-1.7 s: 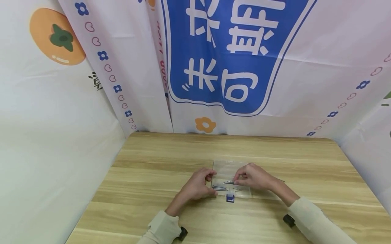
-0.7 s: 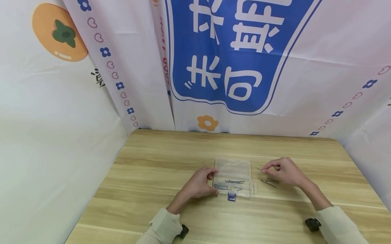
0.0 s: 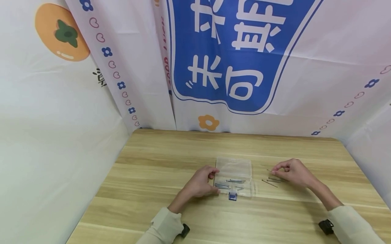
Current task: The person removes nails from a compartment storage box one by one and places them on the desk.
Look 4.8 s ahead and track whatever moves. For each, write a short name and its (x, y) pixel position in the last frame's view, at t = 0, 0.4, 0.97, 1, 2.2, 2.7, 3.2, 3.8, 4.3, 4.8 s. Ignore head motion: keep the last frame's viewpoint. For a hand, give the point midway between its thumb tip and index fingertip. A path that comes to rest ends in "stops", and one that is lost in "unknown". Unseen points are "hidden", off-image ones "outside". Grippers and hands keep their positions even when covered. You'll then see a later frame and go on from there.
right hand: (267, 173) (269, 176) (266, 175) (266, 175) (235, 177) (229, 180) (229, 180) (229, 183) (229, 181) (232, 177)

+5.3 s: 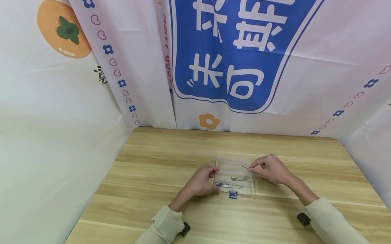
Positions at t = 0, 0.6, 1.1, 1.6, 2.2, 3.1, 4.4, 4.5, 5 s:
thin metal nail: (246, 168) (261, 170) (267, 173) (276, 175) (276, 174) hidden hidden hidden hidden
right hand: (243, 170) (258, 172) (265, 176) (270, 178) (270, 181) (253, 173) (236, 175) (236, 176) (234, 178)

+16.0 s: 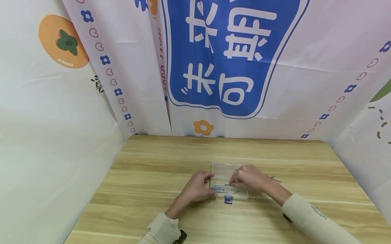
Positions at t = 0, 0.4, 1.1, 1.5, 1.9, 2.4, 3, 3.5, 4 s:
thin metal nail: (230, 185) (231, 186) (230, 185) (230, 183) (233, 177) (251, 175) (268, 177) (268, 178) hidden
right hand: (226, 184) (226, 185) (225, 185) (225, 184) (228, 178) (245, 176) (261, 180) (259, 180) (245, 176)

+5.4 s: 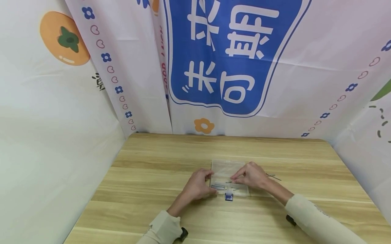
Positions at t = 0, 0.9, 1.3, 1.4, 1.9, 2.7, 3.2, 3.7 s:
right hand: (226, 181) (227, 183) (226, 184) (226, 184) (222, 182) (217, 181) stops

